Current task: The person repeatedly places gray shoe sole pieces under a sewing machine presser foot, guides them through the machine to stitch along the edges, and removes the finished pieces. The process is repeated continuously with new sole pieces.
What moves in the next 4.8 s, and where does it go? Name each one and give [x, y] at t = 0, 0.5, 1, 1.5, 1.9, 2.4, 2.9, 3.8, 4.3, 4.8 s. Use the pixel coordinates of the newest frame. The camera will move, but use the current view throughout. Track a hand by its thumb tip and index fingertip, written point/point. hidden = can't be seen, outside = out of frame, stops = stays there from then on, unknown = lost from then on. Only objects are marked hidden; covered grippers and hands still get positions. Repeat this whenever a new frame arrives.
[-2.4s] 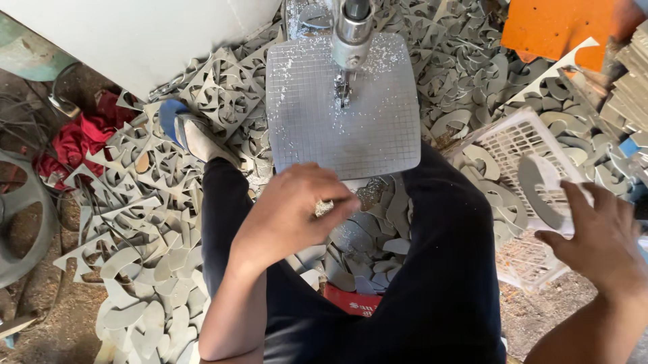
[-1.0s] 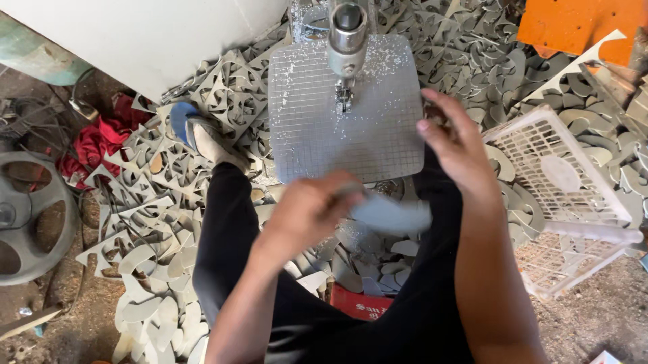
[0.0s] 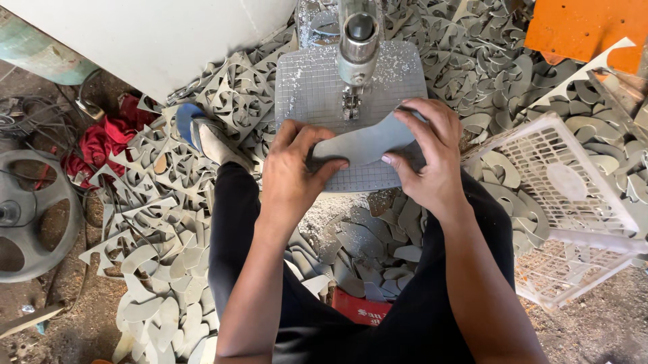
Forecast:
gray curved sole piece: [367, 143] [360, 136] [357, 129] [355, 129] [355, 128] [353, 126] [350, 124] [355, 120] [355, 122] [350, 118]
left hand: [345, 165]/[329, 138] [342, 159]/[326, 131] [339, 151]/[324, 124] [341, 150]/[324, 123] [339, 147]/[322, 120] [336, 143]/[321, 113] [327, 133]/[310, 116] [364, 137]/[306, 97] [369, 135]/[311, 87] [362, 142]/[315, 72]
right hand: [386, 156]/[397, 118] [381, 147]/[390, 115] [380, 139]/[385, 110] [379, 137]/[386, 108] [378, 138]/[385, 109] [374, 139]/[386, 115] [365, 141]/[382, 132] [377, 141]/[389, 102] [370, 145]/[392, 111] [373, 154]/[386, 122]

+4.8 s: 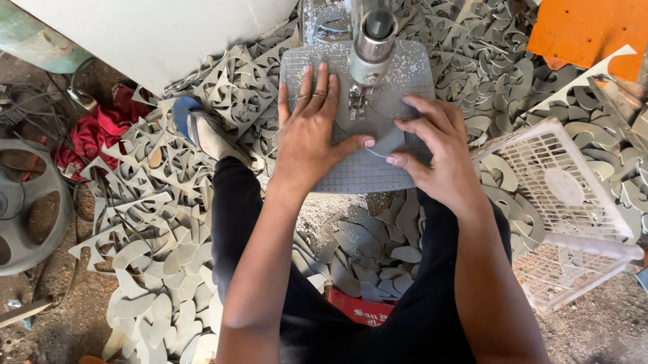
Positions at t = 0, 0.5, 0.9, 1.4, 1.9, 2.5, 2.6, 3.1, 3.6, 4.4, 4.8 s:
left hand: [374, 148]/[328, 74] [364, 147]/[339, 78] [363, 141]/[340, 80] [356, 134]/[334, 89] [363, 156]/[339, 109] [356, 155]/[338, 102] [353, 152]/[338, 100] [340, 139]/[338, 92] [354, 150]/[336, 102] [355, 145]/[337, 103] [351, 140]/[335, 101]
right hand: [385, 161]/[400, 128] [374, 163]/[400, 135] [367, 162]/[396, 137] [356, 162]/[391, 142] [365, 164]/[385, 126] [356, 162]/[379, 96] [354, 163]/[376, 98] [359, 146]/[374, 99] [373, 131]/[377, 100] [383, 124]/[378, 95] [383, 125]/[379, 94]

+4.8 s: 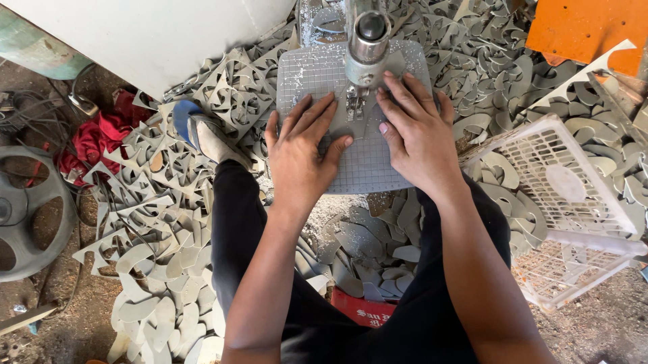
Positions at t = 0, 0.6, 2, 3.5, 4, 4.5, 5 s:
gray curved sole piece: [354, 119] [356, 116] [355, 96] [348, 73] [322, 75] [319, 170] [580, 244]
left hand: [351, 142]/[334, 103] [350, 138]/[335, 102] [350, 127]/[334, 97] [347, 100]/[345, 76] [322, 132]/[310, 115] [342, 216]/[336, 217] [340, 293]/[357, 288]
right hand: [384, 126]/[379, 95] [389, 128]/[383, 97] [390, 128]/[388, 96] [387, 119]/[384, 88] [490, 95]/[535, 69] [372, 219]/[351, 198] [577, 285]/[611, 259]

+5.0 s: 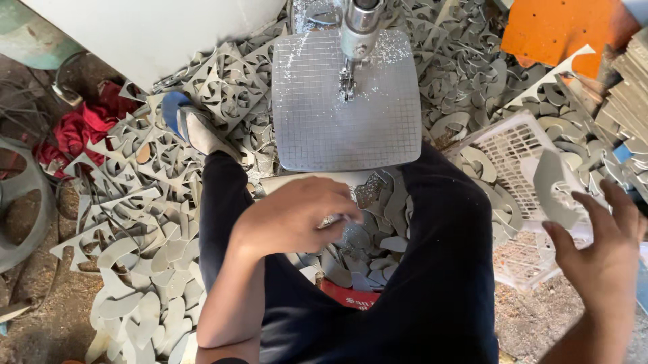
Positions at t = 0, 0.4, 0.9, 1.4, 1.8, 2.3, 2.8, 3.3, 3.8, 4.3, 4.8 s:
gray curved sole piece: hidden hidden hidden hidden [380, 130] [378, 169] [383, 119] [367, 118] [365, 111] stops
left hand: [340, 227]/[356, 223] [355, 235]/[359, 218] [358, 185]/[356, 162] [378, 217]/[372, 216] [357, 131]/[356, 136] [362, 144]/[359, 125] [366, 154]/[357, 129] [343, 130]/[344, 109] [361, 132]/[342, 102] stops
right hand: [546, 225]/[573, 197] [395, 114]/[422, 78] [399, 97]/[420, 67] [413, 111]/[422, 82] [414, 129]/[416, 110] [392, 164]/[393, 149] [402, 139]/[405, 136] [390, 147]/[393, 124] [384, 136]/[386, 114] stops

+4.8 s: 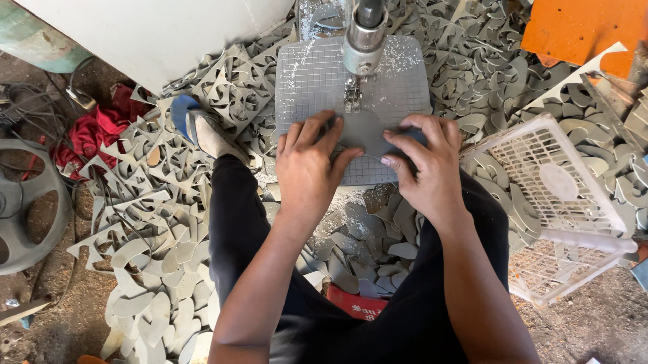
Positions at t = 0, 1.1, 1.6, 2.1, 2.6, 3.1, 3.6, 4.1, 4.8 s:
left hand: [361, 155]/[338, 123] [353, 144]/[333, 109] [364, 146]/[331, 103] [359, 137]/[329, 94] [352, 130]/[330, 81] [346, 123]/[327, 72] [349, 119]/[315, 73] [359, 135]/[332, 95] [358, 133]/[334, 89]
right hand: [384, 159]/[388, 138] [373, 156]/[381, 143] [371, 155]/[382, 134] [366, 150]/[384, 119] [358, 148]/[386, 120] [365, 154]/[388, 131] [365, 148]/[390, 132] [367, 149]/[396, 135] [384, 161]/[394, 135]

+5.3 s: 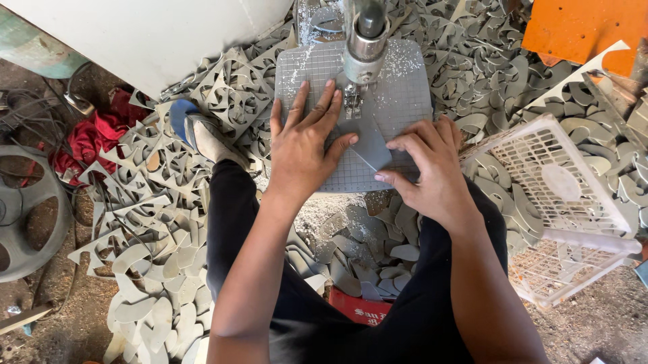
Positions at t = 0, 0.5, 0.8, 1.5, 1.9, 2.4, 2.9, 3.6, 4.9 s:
gray curved sole piece: [362, 129] [360, 127] [360, 127] [356, 127] [351, 127] [346, 130] [339, 130] [339, 118] [350, 101]
left hand: [357, 141]/[339, 92] [352, 137]/[338, 88] [351, 135]/[332, 83] [347, 128]/[327, 83] [342, 123]/[324, 95] [359, 165]/[327, 107] [352, 158]/[325, 102] [338, 142]/[324, 102] [331, 117]/[318, 88]
right hand: [378, 177]/[392, 147] [363, 179]/[377, 117] [361, 179]/[377, 116] [348, 180]/[385, 99] [337, 175]/[379, 107] [353, 183]/[379, 111] [354, 167]/[379, 113] [361, 166]/[379, 120] [363, 171]/[375, 131]

